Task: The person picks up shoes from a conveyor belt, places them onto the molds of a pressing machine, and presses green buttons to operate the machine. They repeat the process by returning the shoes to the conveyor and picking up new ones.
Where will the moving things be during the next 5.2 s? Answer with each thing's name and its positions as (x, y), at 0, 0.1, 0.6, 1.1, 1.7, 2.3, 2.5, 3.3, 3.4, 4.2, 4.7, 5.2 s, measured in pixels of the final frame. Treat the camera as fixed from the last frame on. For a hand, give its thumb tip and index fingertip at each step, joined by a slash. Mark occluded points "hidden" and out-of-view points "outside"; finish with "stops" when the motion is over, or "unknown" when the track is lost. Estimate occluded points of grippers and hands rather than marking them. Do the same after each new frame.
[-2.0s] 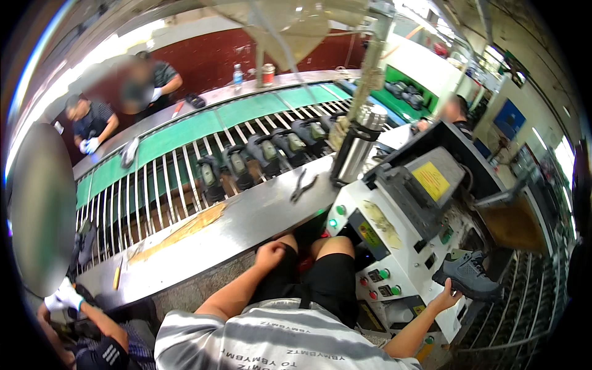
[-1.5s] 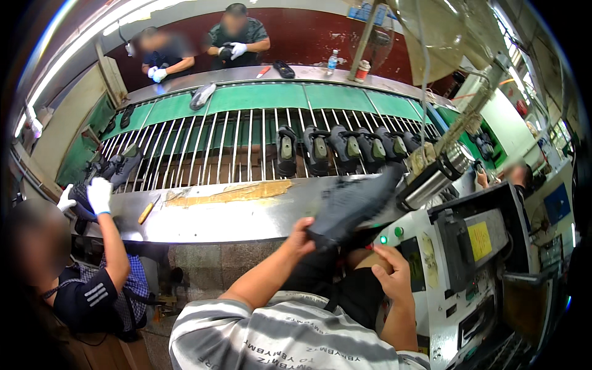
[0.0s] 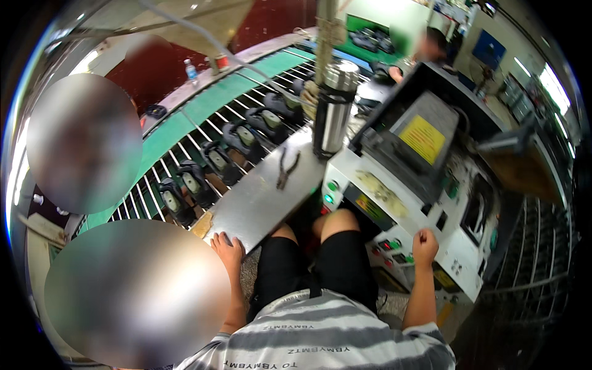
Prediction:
gray hiking shoe with black sole: hidden hidden hidden hidden hidden hidden hidden hidden hidden (425, 130) (429, 134) (408, 177)
left hand: (231, 239)/(218, 232) (230, 240)/(220, 234) (232, 237)/(225, 235) (229, 239)/(224, 238) (231, 238)/(224, 237) (232, 241)/(224, 241) (231, 243)/(223, 242) (231, 243)/(223, 243) (230, 243)/(223, 243) (231, 244)/(222, 241) (235, 246)/(225, 241) (251, 246)/(249, 241)
right hand: (417, 233)/(419, 233) (423, 229)/(426, 223) (422, 230)/(424, 228) (423, 230)/(424, 229) (425, 229)/(427, 228) (428, 230)/(429, 228) (429, 230)/(429, 228) (429, 230)/(430, 229) (429, 230)/(430, 229) (412, 132)/(439, 131) (416, 146)/(445, 151) (381, 189)/(391, 175)

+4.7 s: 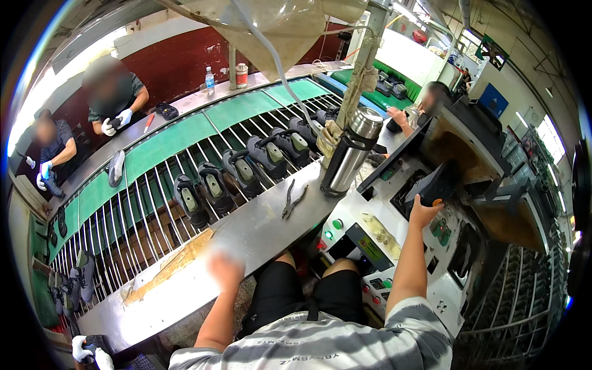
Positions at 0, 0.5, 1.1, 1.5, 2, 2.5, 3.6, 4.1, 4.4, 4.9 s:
gray hiking shoe with black sole: (433, 187) (411, 223) (240, 275) (220, 280) (155, 217) (168, 209) (179, 207) stops
left hand: (235, 262)/(225, 255) (254, 264)/(251, 260) (241, 285)/(247, 275) (217, 287)/(228, 280) (155, 214)/(157, 215) (170, 203)/(160, 203) (205, 252)/(199, 245) (209, 258)/(201, 251) (211, 259)/(204, 254) (217, 261)/(209, 258)
right hand: (420, 195)/(444, 203) (385, 230)/(395, 220) (266, 272)/(263, 261) (249, 284)/(245, 273) (401, 283)/(401, 281) (418, 328)/(420, 330) (416, 272)/(419, 273) (414, 274)/(416, 274) stops

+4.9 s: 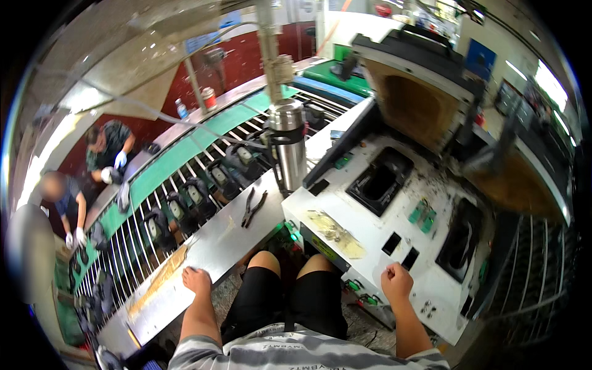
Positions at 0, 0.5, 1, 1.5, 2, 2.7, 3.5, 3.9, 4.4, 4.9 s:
gray hiking shoe with black sole: (105, 291) (105, 291) (105, 291) (105, 291) (105, 291) (132, 257) (213, 297) (363, 285) (483, 233) (472, 237)
left hand: (197, 271)/(190, 269) (200, 273)/(191, 271) (203, 271)/(193, 268) (208, 269)/(198, 267) (156, 283)/(153, 281) (129, 261)/(123, 261) (204, 313)/(210, 306) (293, 298)/(299, 292) (243, 292)/(244, 291) (269, 287)/(270, 289)
right hand: (386, 272)/(389, 271) (397, 269)/(398, 268) (400, 266)/(403, 265) (328, 261)/(328, 259) (197, 276)/(198, 274) (198, 282)/(198, 281) (222, 302)/(224, 283) (370, 306)/(379, 280) (481, 232)/(505, 227) (469, 240)/(482, 238)

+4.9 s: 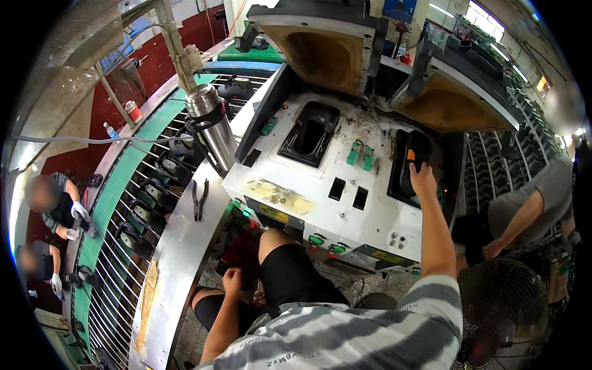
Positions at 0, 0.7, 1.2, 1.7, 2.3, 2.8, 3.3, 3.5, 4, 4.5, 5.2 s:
gray hiking shoe with black sole: (415, 162) (406, 170) stops
gray hiking shoe with black sole: (90, 277) (90, 277) (90, 277) (90, 277) (89, 277) (92, 274) (116, 304) (137, 316) (175, 322) (270, 194) (319, 131)
left hand: (241, 269)/(243, 271) (328, 260)/(327, 260) (178, 309)/(180, 307) (130, 304)/(130, 303) (100, 277)/(97, 286) (95, 273)/(92, 280) (125, 323)/(127, 315) (149, 341)/(148, 329) (191, 353)/(191, 336) (201, 267)/(202, 262) (184, 272)/(185, 276)
right hand: (414, 166)/(428, 161) (408, 272)/(400, 277) (239, 261)/(243, 259) (158, 283)/(160, 280) (162, 286)/(163, 284) (159, 289)/(159, 288) (158, 290)/(160, 288) (156, 290)/(158, 288) (186, 311)/(189, 293) (274, 186)/(288, 166) (310, 119)/(336, 110)

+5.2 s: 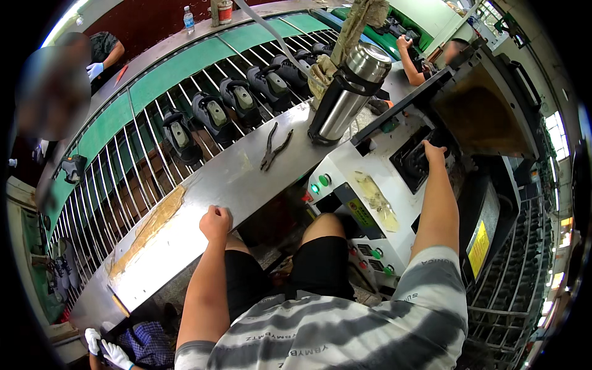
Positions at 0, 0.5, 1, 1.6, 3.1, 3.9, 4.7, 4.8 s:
gray hiking shoe with black sole: hidden hidden hidden hidden (468, 233) (470, 233) (328, 202) (279, 204)
left hand: (219, 208)/(217, 214) (267, 191)/(263, 185) (381, 311)/(405, 279) unknown
right hand: (425, 141)/(446, 148) (392, 239)/(399, 232) (406, 243)/(411, 239) (409, 242)/(413, 237) (425, 238)/(428, 232) (473, 225)/(481, 238) (352, 221)/(346, 206) (318, 216)/(313, 205)

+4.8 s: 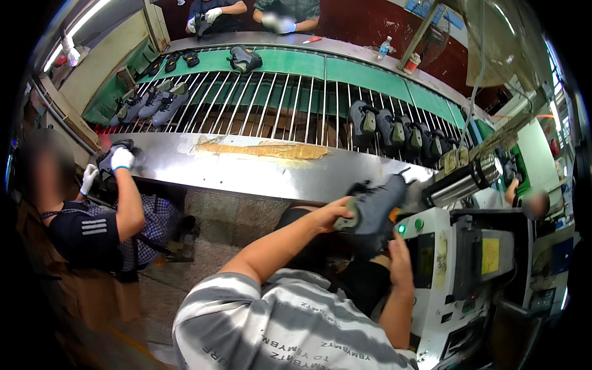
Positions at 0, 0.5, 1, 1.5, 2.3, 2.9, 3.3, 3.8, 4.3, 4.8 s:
gray hiking shoe with black sole: (373, 215) (328, 118) (331, 112) (339, 120) stops
gray hiking shoe with black sole: (245, 59) (245, 59) (245, 59) (245, 59) (245, 59) (238, 62) (242, 67) (241, 72) (240, 79) (250, 163)
left hand: (352, 215)/(363, 204) (332, 118)/(325, 108) (338, 120)/(330, 110) (275, 121)/(276, 121) (247, 75)/(243, 79) (243, 76)/(244, 81) (243, 78)/(243, 85) (238, 79)/(243, 83) (232, 86)/(234, 87) (228, 201)/(237, 190)
right hand: (392, 243)/(390, 234) (350, 255)/(351, 252) (335, 247)/(337, 245) (299, 139)/(304, 137) (295, 144)/(300, 148) (292, 143)/(297, 147) (291, 143)/(295, 147) (291, 142)/(295, 146) (291, 141)/(295, 146) (288, 137)/(290, 140)

